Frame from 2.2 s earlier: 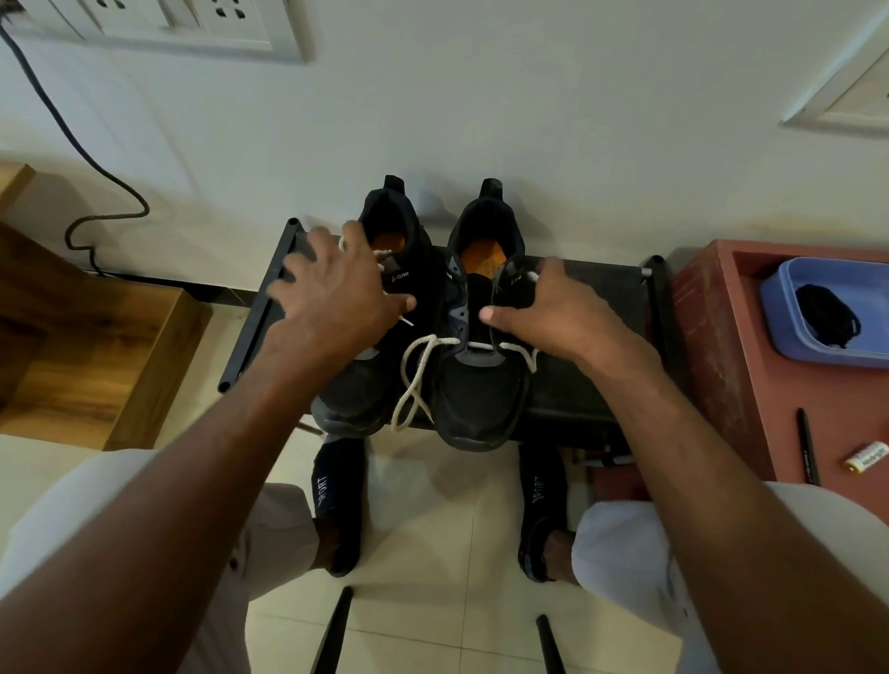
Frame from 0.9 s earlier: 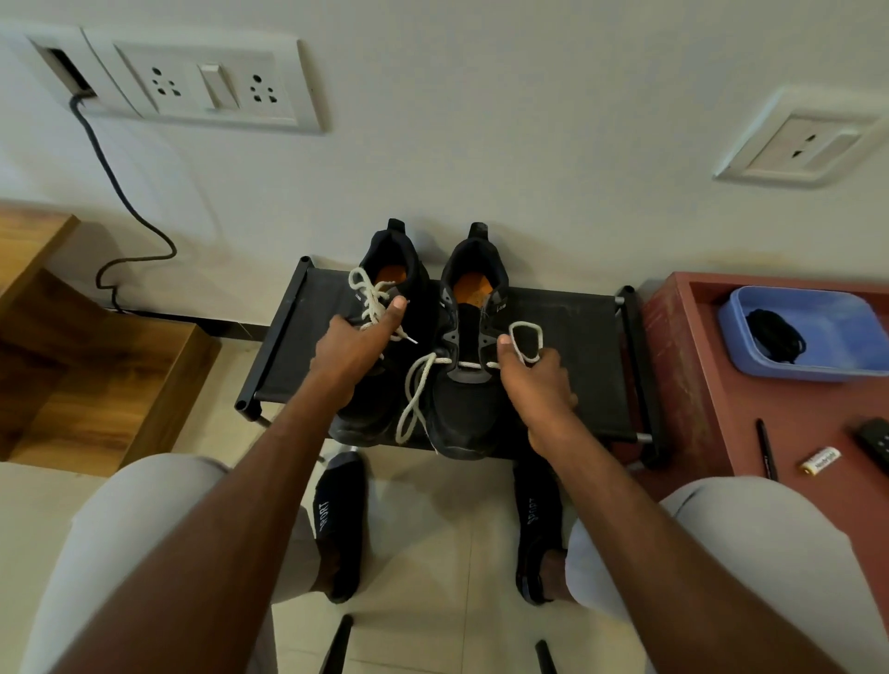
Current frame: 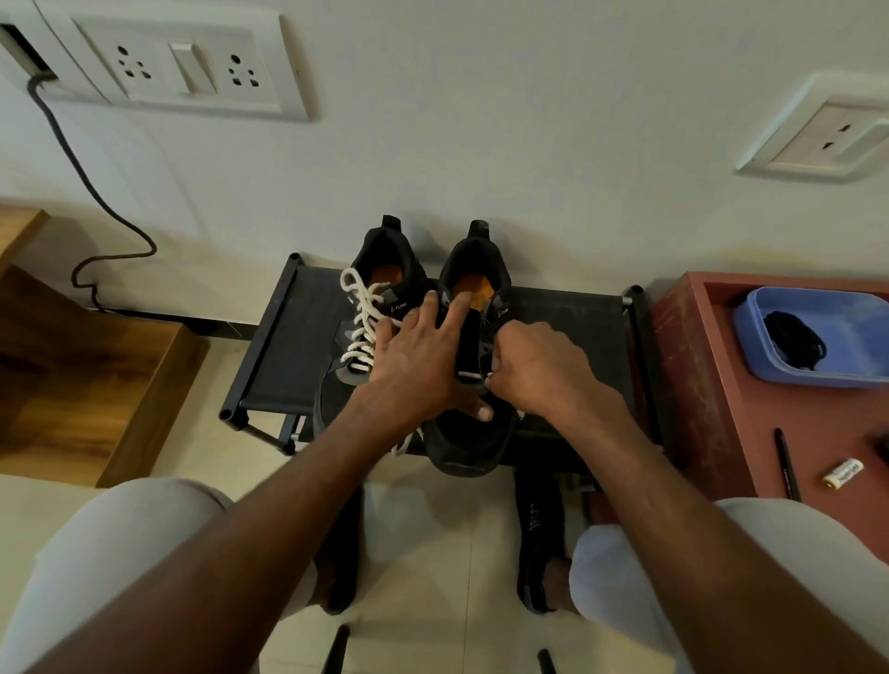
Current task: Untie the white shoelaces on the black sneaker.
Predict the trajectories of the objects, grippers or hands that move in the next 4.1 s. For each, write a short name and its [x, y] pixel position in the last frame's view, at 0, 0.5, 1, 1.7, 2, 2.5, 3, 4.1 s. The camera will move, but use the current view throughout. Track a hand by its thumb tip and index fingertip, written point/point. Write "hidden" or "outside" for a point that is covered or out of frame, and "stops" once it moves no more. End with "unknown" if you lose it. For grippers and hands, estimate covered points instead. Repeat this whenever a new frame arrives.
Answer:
white shoelace: [475, 377] [504, 382] [508, 355] [565, 287] [498, 356] [505, 352] [501, 351] [540, 287]
left hand: [489, 414]/[465, 287] [479, 409]/[450, 288] [485, 411]/[457, 287] [485, 411]/[458, 289] [435, 407]/[460, 290] [449, 412]/[458, 288] [459, 413]/[464, 288] [516, 304]/[486, 260]
right hand: [489, 372]/[500, 359] [499, 336]/[492, 348] [478, 334]/[493, 336] [570, 246]/[564, 246] [477, 382]/[504, 364] [488, 342]/[486, 348] [479, 358]/[501, 353] [532, 242]/[520, 259]

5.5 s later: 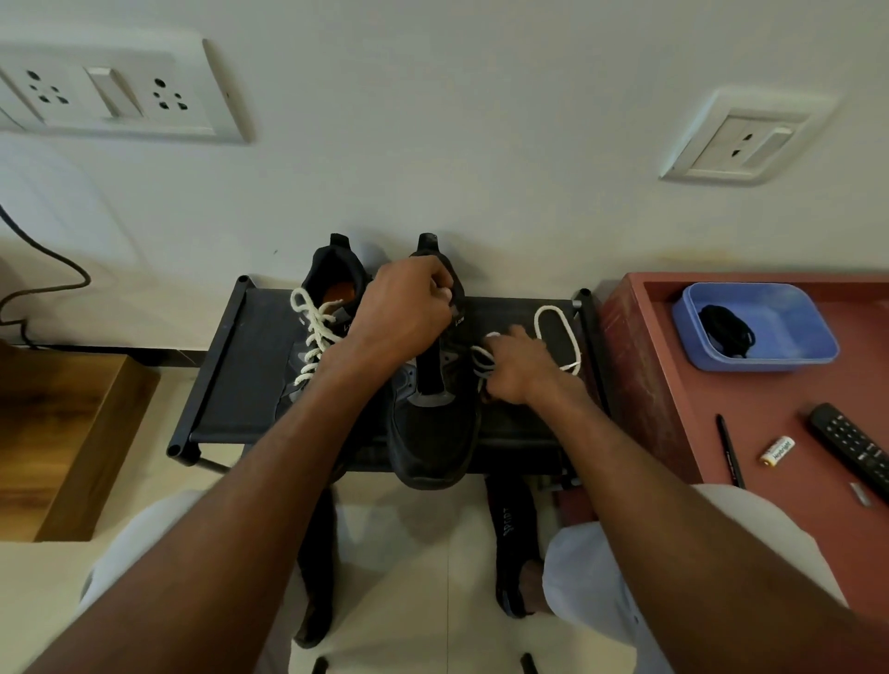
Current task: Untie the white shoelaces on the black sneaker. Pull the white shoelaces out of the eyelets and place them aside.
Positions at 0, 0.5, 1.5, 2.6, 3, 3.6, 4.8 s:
white shoelace: [545, 341] [510, 339] [477, 337] stops
white shoelace: [314, 331] [314, 331] [314, 331] [303, 347] [289, 319] [297, 306] [300, 330]
left hand: [438, 287]/[446, 279] [326, 273]/[336, 269] [367, 366]/[300, 340] [364, 293]/[346, 307] [316, 268]/[313, 290] [318, 265]/[307, 290] [330, 300]/[329, 304]
right hand: [490, 387]/[487, 352] [517, 313]/[520, 311] [401, 358]/[434, 352] [346, 326]/[358, 326] [372, 321]/[369, 327] [441, 276]/[432, 278] [362, 313]/[351, 297]

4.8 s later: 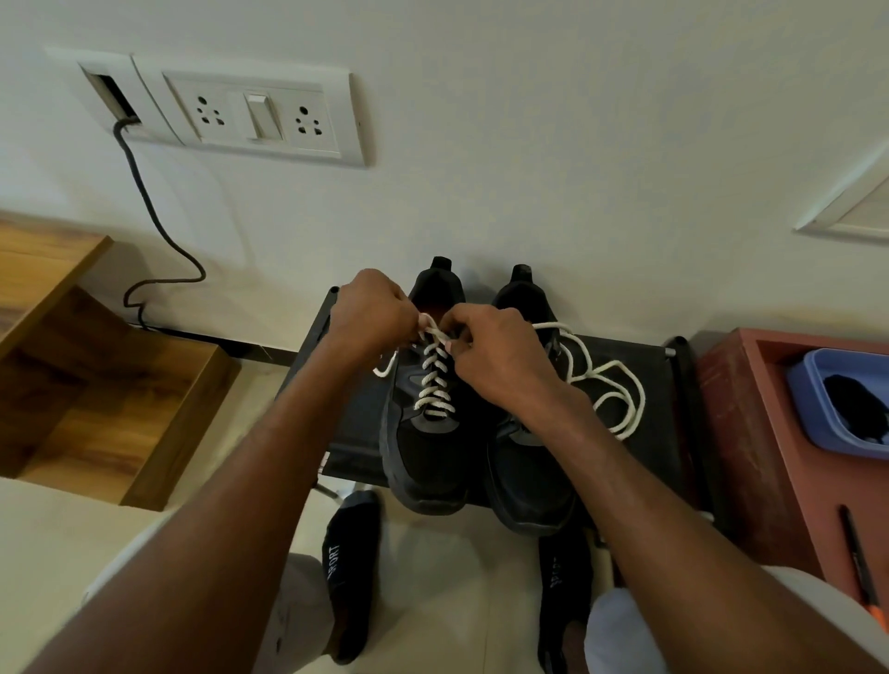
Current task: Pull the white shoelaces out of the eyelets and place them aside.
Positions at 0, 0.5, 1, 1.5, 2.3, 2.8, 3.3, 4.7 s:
left hand: [420, 321]/[418, 326] [346, 170]/[353, 219] [360, 324]/[352, 320] [440, 355]/[434, 335] [444, 341]/[436, 335] [439, 329]/[431, 331] [434, 282]/[423, 299] [419, 321]/[426, 324]
right hand: [450, 338]/[441, 321] [439, 336]/[434, 331] [504, 230]/[505, 244] [481, 329]/[497, 263] [423, 402]/[445, 317] stops

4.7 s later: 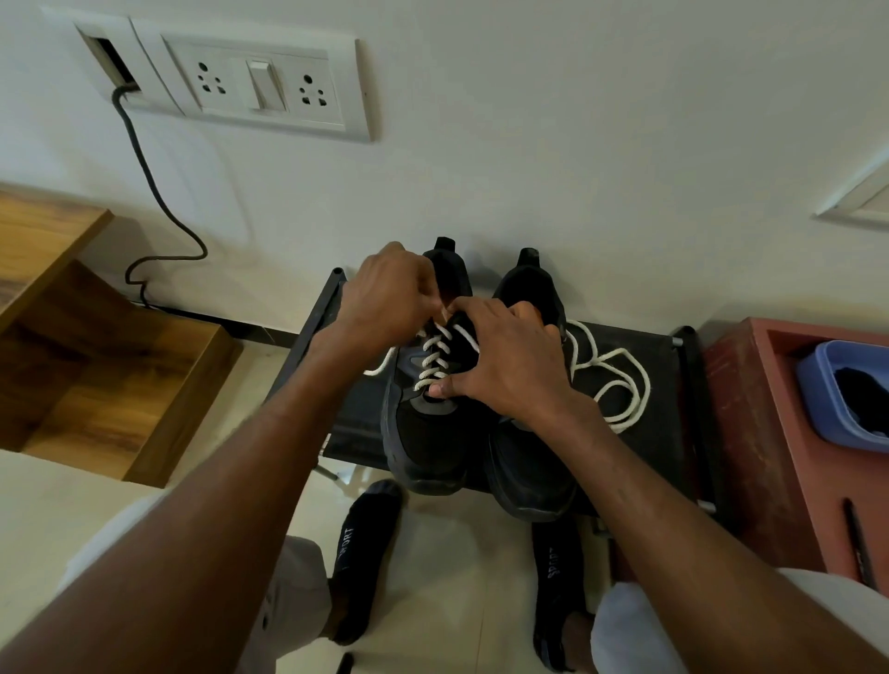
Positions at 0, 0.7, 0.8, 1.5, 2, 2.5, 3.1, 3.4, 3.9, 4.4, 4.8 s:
white shoelace: [435, 354] [422, 361] [423, 368] [433, 377] [433, 371] [435, 365] [436, 353] [438, 358] [437, 359] [442, 360] [434, 373]
left hand: [423, 303]/[430, 306] [374, 340]/[371, 313] [401, 346]/[410, 292] [419, 349]/[416, 305] [423, 351]/[416, 303] [424, 353]/[420, 304] [419, 349]/[419, 302] [422, 348]/[422, 302] [423, 356]/[419, 306] [452, 346]/[442, 320] [434, 334]/[434, 333]
right hand: [425, 384]/[455, 300] [438, 314]/[437, 307] [428, 322]/[428, 322] [446, 312]/[442, 310] [441, 309]/[430, 315] [445, 306]/[451, 304] [475, 279]/[463, 282] [438, 314]/[453, 303] [503, 263]/[495, 262] [542, 284]/[549, 272] [430, 397]/[447, 307]

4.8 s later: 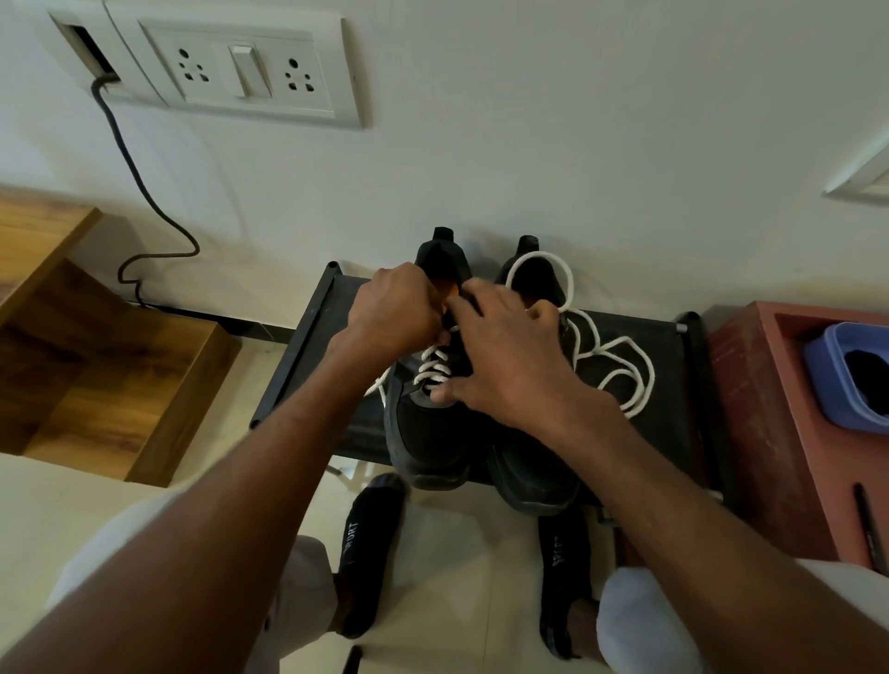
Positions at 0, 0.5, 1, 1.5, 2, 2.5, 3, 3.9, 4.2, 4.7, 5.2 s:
white shoelace: [433, 366] [436, 359] [434, 370] [436, 360] [436, 364] [436, 367] [435, 366] [436, 363] [434, 355] [436, 362] [412, 361]
left hand: [432, 326]/[432, 325] [433, 314]/[432, 307] [442, 329]/[437, 322] [432, 325]/[427, 326] [436, 316]/[438, 319] [446, 329]/[440, 325] [444, 325]/[436, 310] [436, 317]/[420, 317] [383, 205]/[374, 221] [433, 314]/[413, 320] [359, 318]/[356, 305]
right hand: [430, 390]/[445, 298] [430, 415]/[454, 293] [428, 417]/[453, 294] [430, 416]/[457, 294] [429, 416]/[456, 295] [428, 417]/[455, 296] [427, 416]/[454, 294] [429, 417]/[456, 295] [430, 416]/[455, 301] [428, 417]/[462, 298] [419, 359]/[447, 301]

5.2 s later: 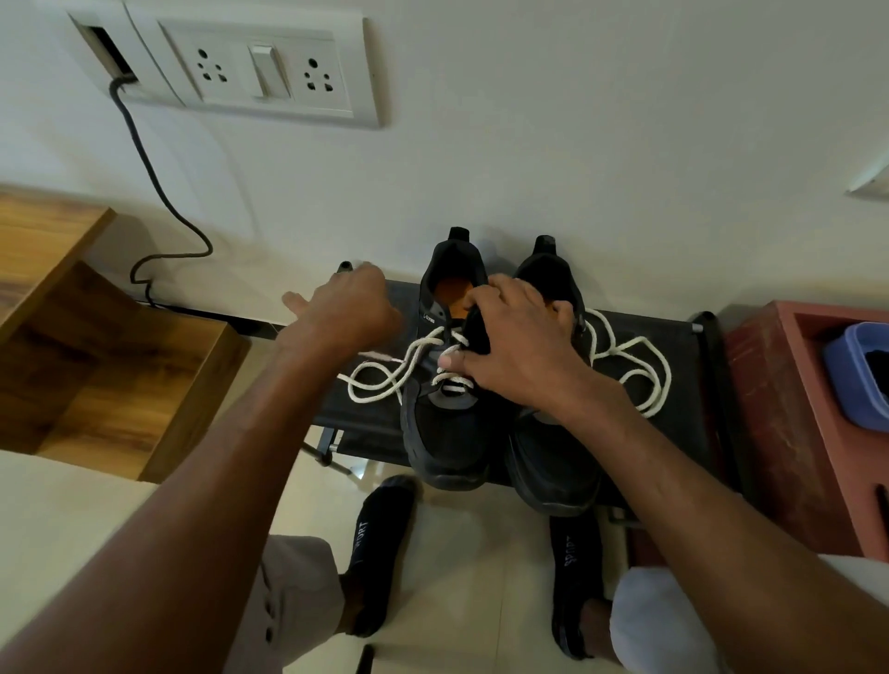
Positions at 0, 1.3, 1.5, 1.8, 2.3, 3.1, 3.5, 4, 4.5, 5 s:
white shoelace: [431, 361] [447, 380] [447, 360] [452, 369] [457, 349] [469, 335] [457, 356] [484, 328] [454, 374] [451, 370]
left hand: [378, 318]/[375, 305] [439, 363]/[431, 307] [439, 369]/[423, 302] [442, 374]/[427, 302] [451, 375]/[429, 303] [453, 372]/[432, 304] [455, 375]/[431, 309] [457, 374]/[446, 316] [450, 336]/[440, 339] [446, 341]/[449, 341]
right hand: [439, 359]/[466, 301] [443, 323]/[435, 321] [460, 307]/[449, 304] [455, 316]/[450, 301] [478, 268]/[465, 282] [533, 237]/[525, 233] [461, 327]/[471, 320] [567, 218]/[554, 241] [458, 372]/[468, 282] [447, 418]/[467, 291]

